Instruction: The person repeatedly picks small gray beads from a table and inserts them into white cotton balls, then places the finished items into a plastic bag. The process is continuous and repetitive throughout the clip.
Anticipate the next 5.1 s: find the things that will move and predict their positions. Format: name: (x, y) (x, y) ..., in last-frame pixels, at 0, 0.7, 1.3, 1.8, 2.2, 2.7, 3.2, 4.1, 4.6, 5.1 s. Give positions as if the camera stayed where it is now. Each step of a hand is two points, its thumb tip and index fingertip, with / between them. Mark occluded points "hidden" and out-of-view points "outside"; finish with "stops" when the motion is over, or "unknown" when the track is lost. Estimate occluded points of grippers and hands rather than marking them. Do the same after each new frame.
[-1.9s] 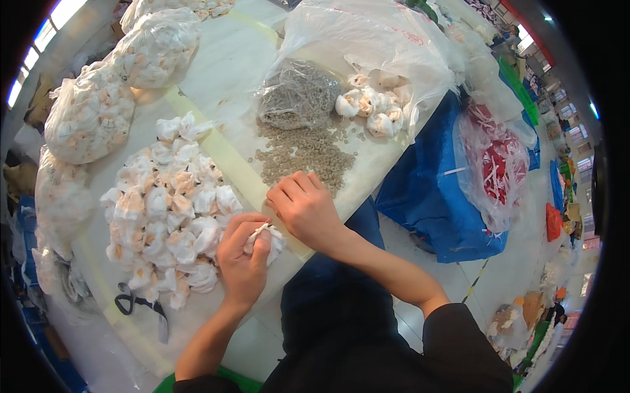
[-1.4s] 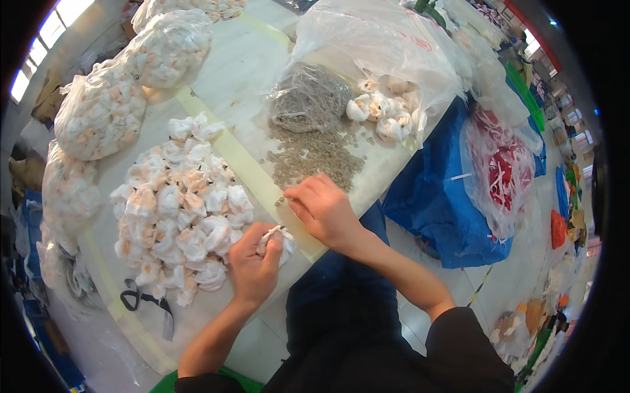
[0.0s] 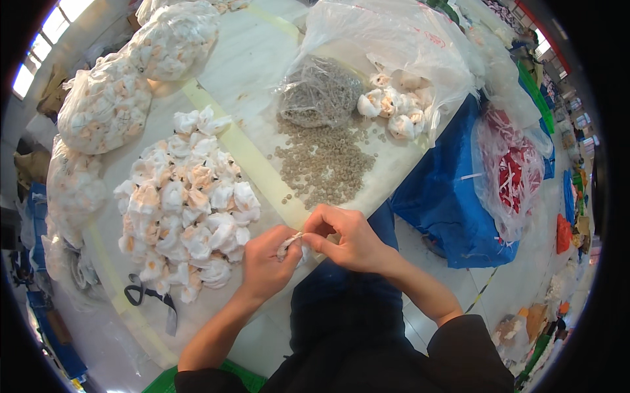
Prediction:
white and peach fabric piece: (369, 105) (369, 105) (369, 105) (369, 105) (344, 147) (301, 241) (282, 228) (298, 225) (296, 234) (288, 252)
left hand: (296, 240)/(296, 240) (293, 244)/(293, 241) (180, 224)/(177, 209) (154, 233)/(118, 190) (299, 247)/(291, 206) (299, 248)/(298, 218) (275, 233)/(280, 221) (292, 246)/(293, 229) (298, 249)/(289, 222) (303, 251)/(299, 237)
right hand: (306, 239)/(312, 234) (300, 242)/(299, 232) (296, 243)/(304, 245) (353, 143)/(354, 127) (357, 156)/(356, 152) (308, 234)/(307, 223) (317, 379)/(313, 392) (303, 254)/(309, 245) (311, 240)/(319, 239) (302, 240)/(308, 245)

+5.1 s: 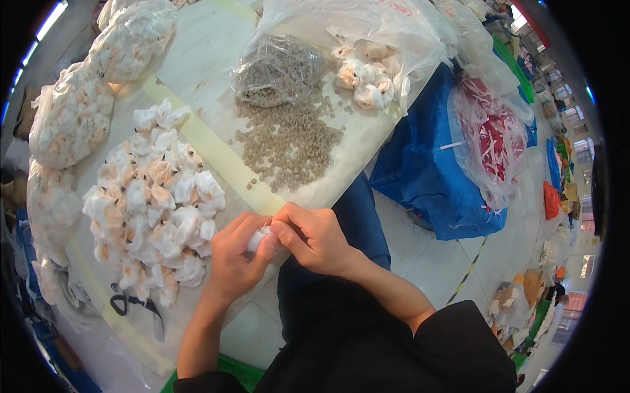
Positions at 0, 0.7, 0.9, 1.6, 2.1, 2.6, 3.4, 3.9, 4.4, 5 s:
white and peach fabric piece: (261, 240) (267, 236) (267, 231) (263, 231) (266, 232) (267, 229) (262, 229) (269, 237) (274, 238) (275, 244)
small gray bead: hidden hidden hidden hidden hidden (308, 153) (316, 181) (279, 227) (279, 227) hidden
left hand: (276, 237)/(271, 223) (275, 235)/(272, 226) (271, 232)/(269, 223) (265, 227)/(266, 218) (268, 227)/(268, 221) (270, 225)/(267, 216) (263, 227)/(262, 217) (272, 231)/(277, 222) (278, 239)/(277, 225) (275, 238)/(276, 228)
right hand: (273, 226)/(281, 230) (303, 195)/(305, 192) (335, 164)/(337, 159) (319, 160)/(321, 157) (309, 160)/(310, 151) (311, 158)/(313, 155) (322, 184)/(313, 178) (287, 232)/(278, 226) stops

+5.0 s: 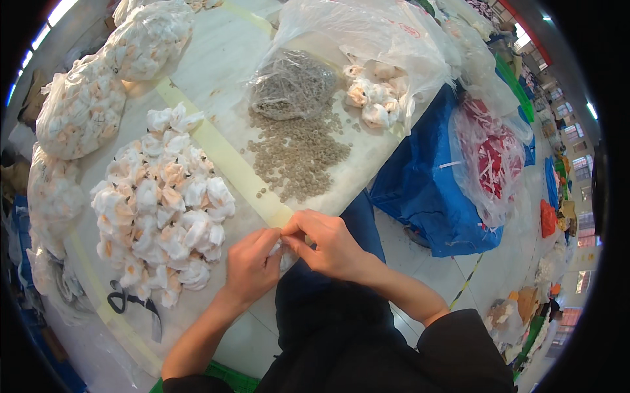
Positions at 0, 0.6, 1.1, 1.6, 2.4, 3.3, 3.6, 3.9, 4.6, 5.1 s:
white and peach fabric piece: (279, 252) (270, 243) (272, 247) (271, 251) (270, 247) (271, 251) (269, 230) (266, 230) (266, 234) (271, 241)
left hand: (279, 246)/(280, 236) (276, 241)/(276, 233) (277, 244)/(279, 233) (274, 246)/(277, 233) (274, 244)/(274, 234) (277, 246)/(278, 235) (272, 237)/(271, 217) (269, 239)/(267, 215) (260, 239)/(270, 221) (265, 238)/(273, 223)
right hand: (288, 241)/(287, 234) (289, 258)/(283, 247) (287, 244)/(282, 229) (282, 246)/(279, 233) (285, 248)/(280, 232) (284, 252)/(286, 239) (292, 236)/(291, 222) (285, 235)/(285, 219) (277, 246)/(279, 232) (280, 242)/(280, 226)

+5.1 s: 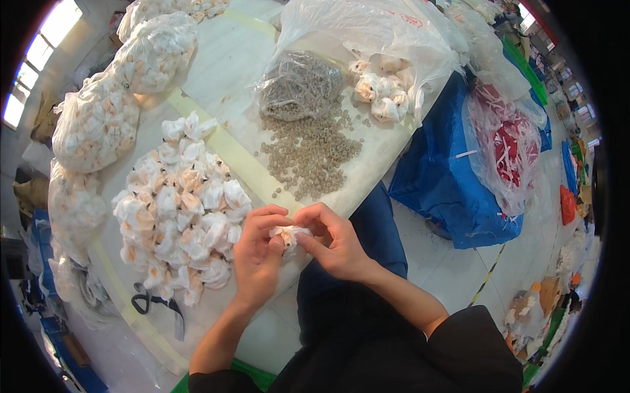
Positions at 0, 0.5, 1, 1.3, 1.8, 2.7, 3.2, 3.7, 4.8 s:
white and peach fabric piece: (288, 239) (285, 225) (289, 248) (291, 250) (292, 256) (291, 252) (284, 245) (281, 242) (287, 243)
small gray bead: hidden hidden hidden hidden hidden hidden hidden (283, 186) (292, 232)
left hand: (282, 236)/(289, 222) (280, 234)/(283, 222) (308, 248)/(302, 234) (306, 247)/(303, 239) (300, 246)/(303, 240) (309, 250)/(306, 242) (288, 238)/(292, 239) (276, 230)/(287, 240) (291, 239)/(292, 236)
right hand: (296, 239)/(297, 224) (303, 237)/(313, 226) (298, 237)/(303, 238) (303, 237)/(307, 239) (300, 237)/(307, 239) (303, 238)/(309, 241) (299, 212)/(305, 209) (295, 191)/(294, 187) (299, 236)/(301, 227)

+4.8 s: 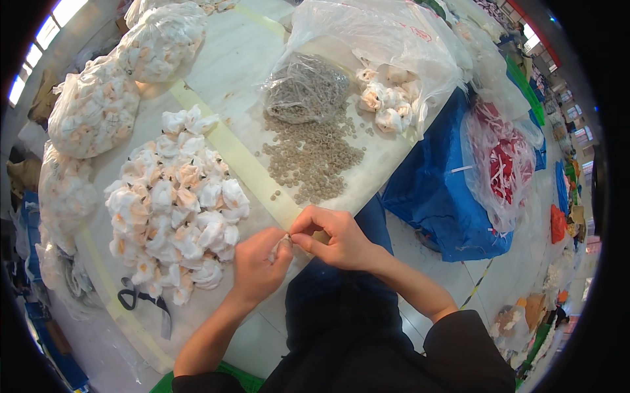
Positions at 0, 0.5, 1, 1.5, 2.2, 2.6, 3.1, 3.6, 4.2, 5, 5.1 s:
white and peach fabric piece: (282, 247) (278, 253) (279, 250) (139, 199) hidden hidden hidden hidden hidden hidden hidden
white and peach fabric piece: hidden hidden hidden hidden hidden hidden hidden hidden hidden (369, 76) (344, 156)
left hand: (286, 243)/(287, 240) (283, 247)/(286, 240) (284, 245)/(287, 236) (137, 213)/(131, 193) (210, 282)/(213, 288) (206, 273)/(208, 270) (299, 248)/(303, 248) (358, 249)/(362, 247) (324, 264)/(334, 242) (284, 252)/(288, 235) (284, 255)/(282, 226)
right hand: (295, 240)/(297, 232) (294, 244)/(297, 238) (307, 251)/(295, 240) (300, 210)/(296, 208) (258, 226)/(262, 221) (255, 214)/(262, 209) (310, 207)/(301, 198) (357, 227)/(340, 232) (406, 203)/(394, 185) (375, 89)/(383, 88) (352, 166)/(355, 165)

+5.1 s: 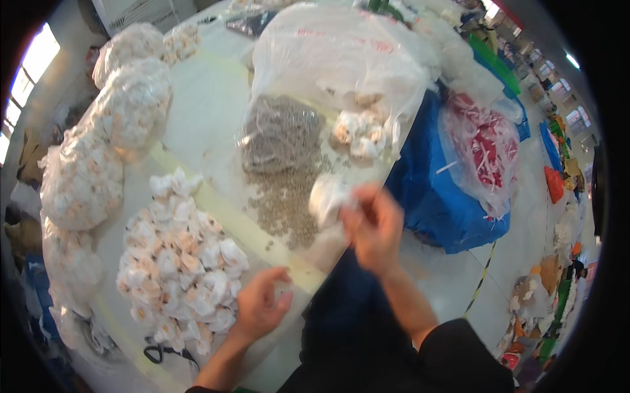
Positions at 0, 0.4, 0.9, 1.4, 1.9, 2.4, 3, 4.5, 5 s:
white and peach fabric piece: (330, 198) (299, 288) (302, 286) (288, 279) (290, 288) (292, 302) (286, 288) (287, 285) (290, 289)
small gray bead: hidden hidden hidden hidden hidden hidden hidden (299, 236) (292, 275)
left hand: (290, 293)/(283, 269) (301, 296)/(289, 260) (300, 302)/(301, 281) (295, 288)/(295, 273) (294, 284)/(294, 263) (297, 298)/(299, 289) (286, 284)/(286, 277) (285, 281)/(287, 274) (287, 283)/(292, 276)
right hand: (338, 207)/(342, 204) (305, 284)/(303, 262) (303, 266)/(305, 250) (299, 278)/(308, 277) (301, 285)/(310, 283) (298, 291)/(306, 288) (346, 218)/(350, 213) (299, 241)/(302, 234) (295, 275)/(294, 273)

